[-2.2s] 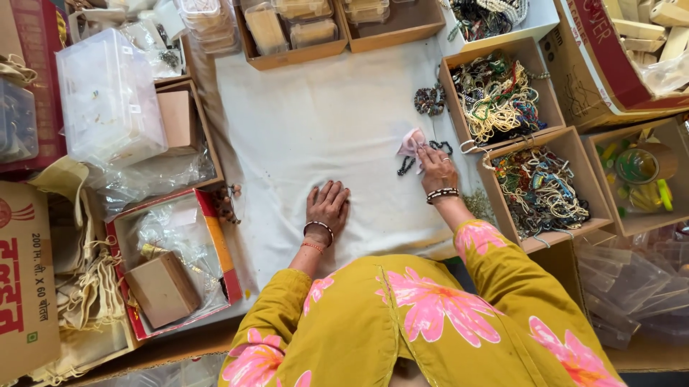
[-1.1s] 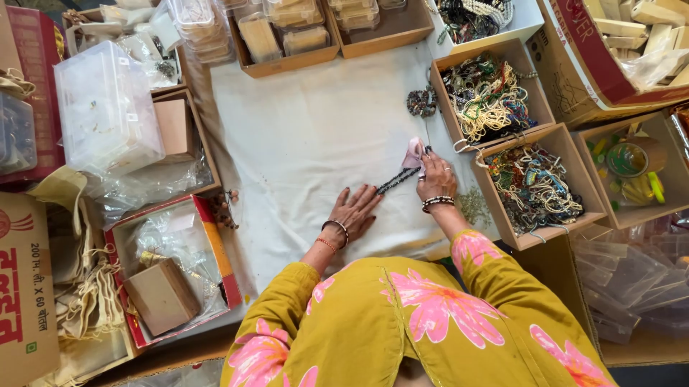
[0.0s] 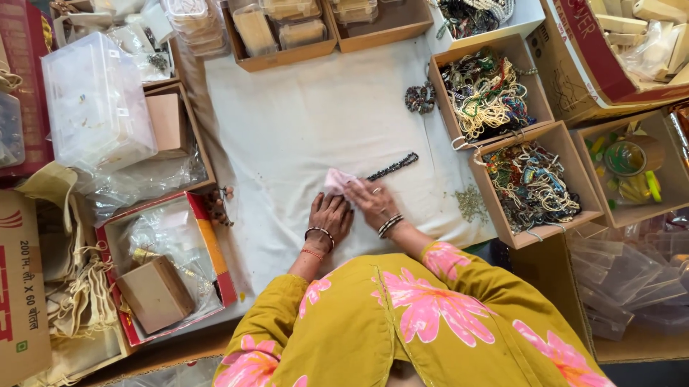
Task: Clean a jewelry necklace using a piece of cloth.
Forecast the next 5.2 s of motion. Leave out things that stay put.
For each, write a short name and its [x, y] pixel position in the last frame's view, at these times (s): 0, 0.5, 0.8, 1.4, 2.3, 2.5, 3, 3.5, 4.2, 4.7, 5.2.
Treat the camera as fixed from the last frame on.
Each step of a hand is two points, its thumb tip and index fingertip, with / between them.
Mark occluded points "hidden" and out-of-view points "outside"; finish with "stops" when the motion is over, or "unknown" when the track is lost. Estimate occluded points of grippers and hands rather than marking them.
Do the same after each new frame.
pink cloth: [341, 181] [386, 142] [362, 173] [428, 161] [418, 153] [385, 149] [387, 150] [424, 162] [407, 158] [400, 153] [373, 156]
dark beaded necklace: [382, 172] [368, 179] [387, 168] [365, 185] [368, 173] [362, 175] [363, 177] [370, 171] [364, 171] [366, 170] [367, 182]
left hand: [350, 213]/[347, 202] [350, 211]/[348, 193] [348, 209]/[347, 195] [353, 198]/[356, 184] [345, 207]/[343, 190] [345, 207]/[341, 188] [343, 207]/[340, 191] [346, 203]/[351, 201] [334, 195]/[331, 176] [355, 213]/[361, 203] [348, 214]/[350, 197]
right hand: [363, 199]/[345, 188] [400, 165]/[396, 153] [391, 183]/[375, 170] [378, 196]/[379, 178] [422, 172]/[421, 158] [396, 167]/[392, 154] [412, 169]/[396, 152] [379, 193]/[377, 173] [406, 148]/[409, 132] [404, 161]/[400, 154] [388, 169]/[374, 152]

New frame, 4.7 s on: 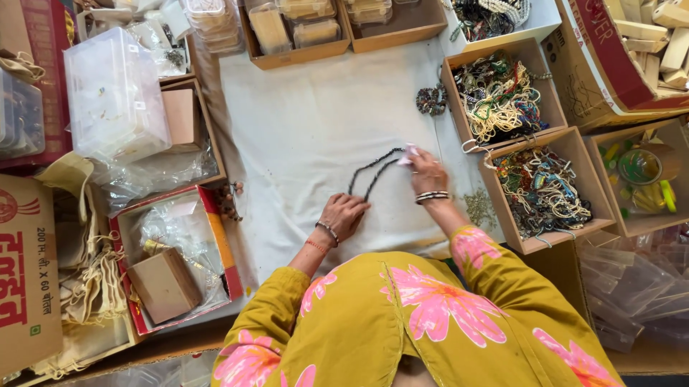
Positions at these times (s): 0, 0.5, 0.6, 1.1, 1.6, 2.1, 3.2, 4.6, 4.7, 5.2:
pink cloth: [409, 156] [382, 158] [395, 147] [353, 180] [357, 168] [415, 142] [365, 176] [352, 182] [378, 167] [347, 185]
dark beaded necklace: [375, 172] [374, 184] [376, 179] [392, 167] [389, 171] [384, 178] [392, 173] [393, 173] [383, 178] [392, 174]
left hand: [362, 214]/[368, 205] [355, 214]/[358, 198] [355, 215]/[358, 198] [354, 215]/[357, 201] [353, 215]/[357, 199] [352, 215]/[356, 200] [352, 214]/[356, 199] [352, 213]/[356, 199] [352, 213]/[356, 199] [352, 214]/[353, 204]
right hand: [412, 165]/[409, 157] [396, 172]/[383, 154] [410, 161]/[401, 144] [376, 192]/[360, 177] [377, 179]/[369, 173] [421, 154]/[416, 147] [390, 195]/[373, 183] [375, 207]/[357, 191] [398, 188]/[384, 173] [370, 206]/[354, 195]

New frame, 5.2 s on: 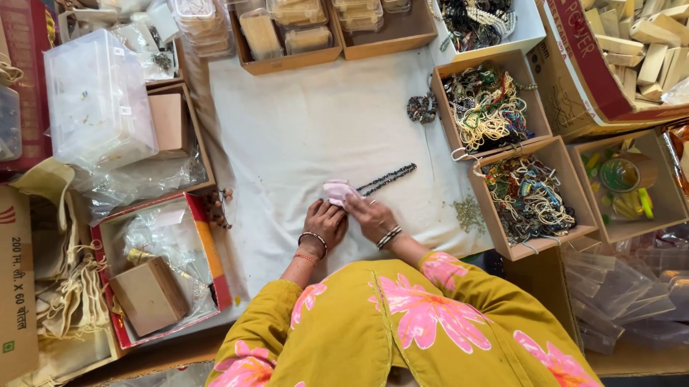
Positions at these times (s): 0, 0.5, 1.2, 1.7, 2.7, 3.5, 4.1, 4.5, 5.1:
pink cloth: [339, 191] [411, 148] [430, 156] [419, 160] [409, 154] [382, 143] [399, 141] [343, 178] [335, 188]
dark beaded necklace: [383, 180] [377, 183] [373, 186] [381, 182] [366, 171] [363, 187] [368, 181] [371, 177] [377, 176]
left hand: [344, 219]/[344, 210] [342, 218]/[347, 204] [338, 216]/[345, 207] [355, 197]/[358, 188] [348, 216]/[349, 204] [339, 215]/[341, 201] [339, 209]/[337, 205] [337, 206]/[335, 203] [337, 208]/[333, 198]
right hand: [362, 212]/[345, 201] [423, 165]/[416, 152] [432, 177]/[430, 161] [357, 207]/[357, 200] [403, 169]/[403, 160] [392, 162]/[385, 149] [411, 168]/[400, 154] [370, 198]/[350, 187] [356, 210]/[336, 197]

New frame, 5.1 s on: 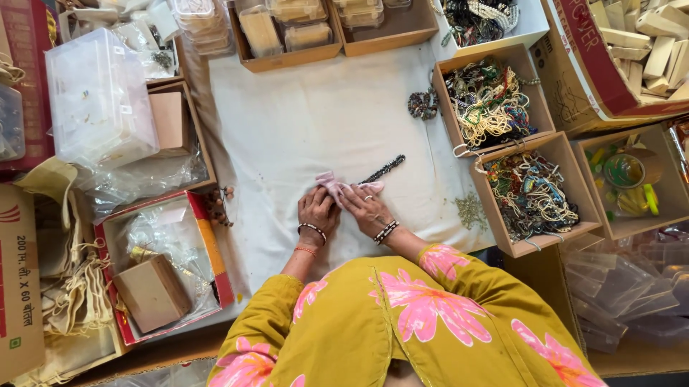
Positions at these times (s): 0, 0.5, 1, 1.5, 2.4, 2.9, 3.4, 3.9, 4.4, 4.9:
pink cloth: [336, 185] [411, 140] [410, 146] [417, 162] stops
dark beaded necklace: [379, 173] [372, 180] [368, 182] [360, 188] [366, 203] [374, 204] [373, 203] [371, 203] [372, 206] [372, 211]
left hand: [338, 205]/[334, 195] [336, 203]/[335, 198] [335, 204]/[335, 197] [335, 201]/[336, 191] [361, 193]/[364, 186] [361, 197]/[362, 194] [355, 193]/[364, 198] [356, 197]/[363, 201] [353, 194]/[365, 202] [353, 199]/[357, 193]
right hand: [358, 208]/[338, 194] [425, 165]/[418, 153] [402, 166]/[400, 158] [392, 176]/[390, 174] [375, 188]/[369, 190] [384, 194]/[381, 183] [387, 189]/[381, 185] [383, 193]/[377, 187] [380, 193]/[373, 196] [378, 192]/[376, 193]

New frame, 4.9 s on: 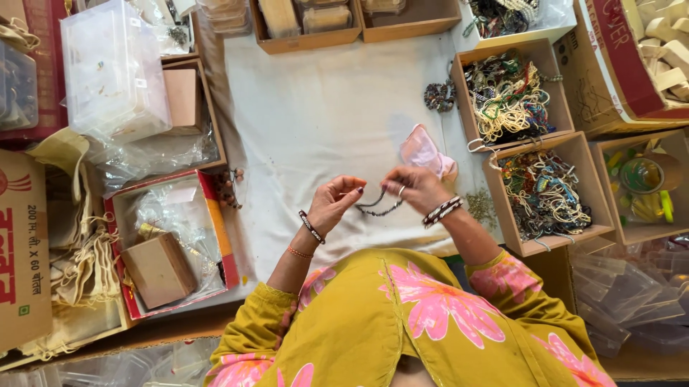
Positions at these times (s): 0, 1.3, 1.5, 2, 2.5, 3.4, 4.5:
dark beaded necklace: [378, 204] [452, 107] stops
left hand: [359, 191]/[364, 186] [332, 210]/[329, 189] stops
right hand: [385, 186]/[383, 187] [516, 156]/[518, 154] [549, 194]/[571, 184] [511, 179]/[508, 172] [571, 219]/[574, 215] [596, 194]/[603, 194] [524, 177]/[529, 166]

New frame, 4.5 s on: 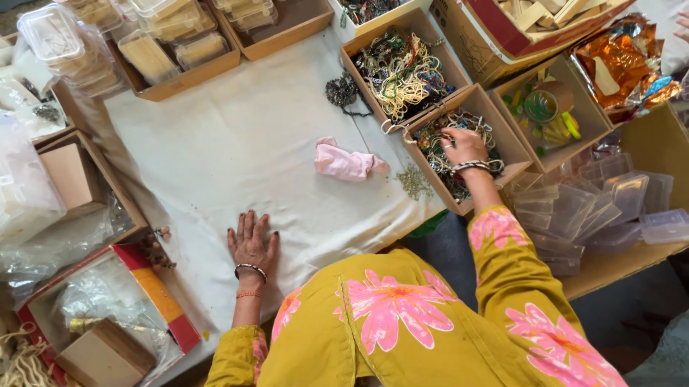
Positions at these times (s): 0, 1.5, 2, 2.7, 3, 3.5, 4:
tan beaded strand: hidden [457, 135] [514, 88] [473, 116] [444, 127] [357, 178] [247, 213]
left hand: [274, 234]/[265, 215] [269, 241]/[253, 227] [269, 242]/[252, 229] [273, 241]/[254, 226] [272, 235]/[253, 222] [335, 194]/[341, 188] [238, 203]/[242, 188]
right hand: [442, 140]/[444, 128] [455, 121]/[456, 121] [538, 68]/[521, 73] [479, 106]/[475, 98] [449, 119]/[441, 114] [376, 156]/[366, 152] [445, 133]/[444, 132]

